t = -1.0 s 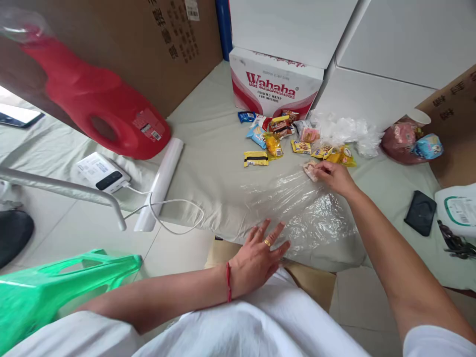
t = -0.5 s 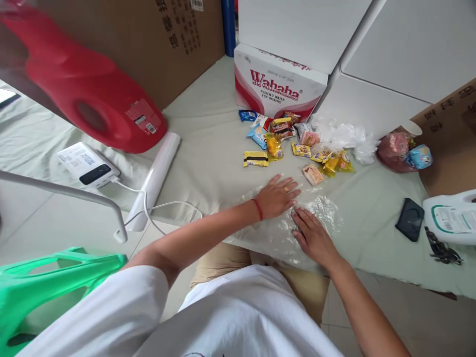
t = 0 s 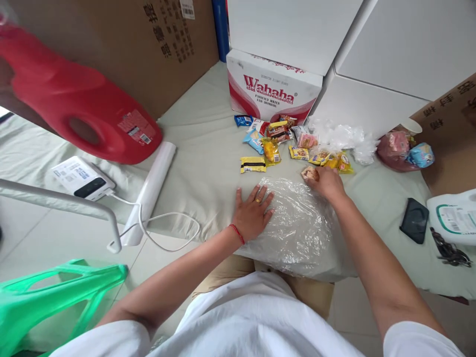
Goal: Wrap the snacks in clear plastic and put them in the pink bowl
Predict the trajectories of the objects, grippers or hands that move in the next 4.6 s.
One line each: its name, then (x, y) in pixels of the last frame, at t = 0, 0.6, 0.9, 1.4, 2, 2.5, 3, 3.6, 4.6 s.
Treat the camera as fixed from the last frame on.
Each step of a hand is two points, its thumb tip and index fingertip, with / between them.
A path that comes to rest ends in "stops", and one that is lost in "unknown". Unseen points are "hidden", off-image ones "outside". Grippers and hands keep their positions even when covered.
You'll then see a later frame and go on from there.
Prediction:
clear plastic wrap sheet: (296, 224) (293, 224) (291, 221) (291, 221) (291, 221) (288, 220) (294, 209) (300, 209) (279, 206)
pale orange snack packet: (309, 175) (290, 213) (290, 215) (290, 215) (290, 215) (290, 215) (290, 215) hidden hidden
yellow snack packet with black stripe: (298, 153) (298, 153) (295, 150) (303, 198) (289, 210) (292, 210) (292, 210) (297, 211) (288, 217)
left hand: (273, 209)/(274, 194) (270, 206)/(274, 193) (270, 207)/(274, 193) (270, 207)/(274, 194) (266, 203)/(268, 191) (241, 252)/(249, 248) (263, 187)/(262, 189) (295, 208)/(301, 206) (280, 214)/(293, 216)
right hand: (308, 177)/(314, 175) (291, 204)/(288, 192) (296, 156)/(294, 146) (309, 185)/(300, 185) (287, 217)/(284, 199) (306, 273)/(293, 266) (327, 214)/(328, 224) (312, 187)/(312, 181) (297, 217)/(284, 206)

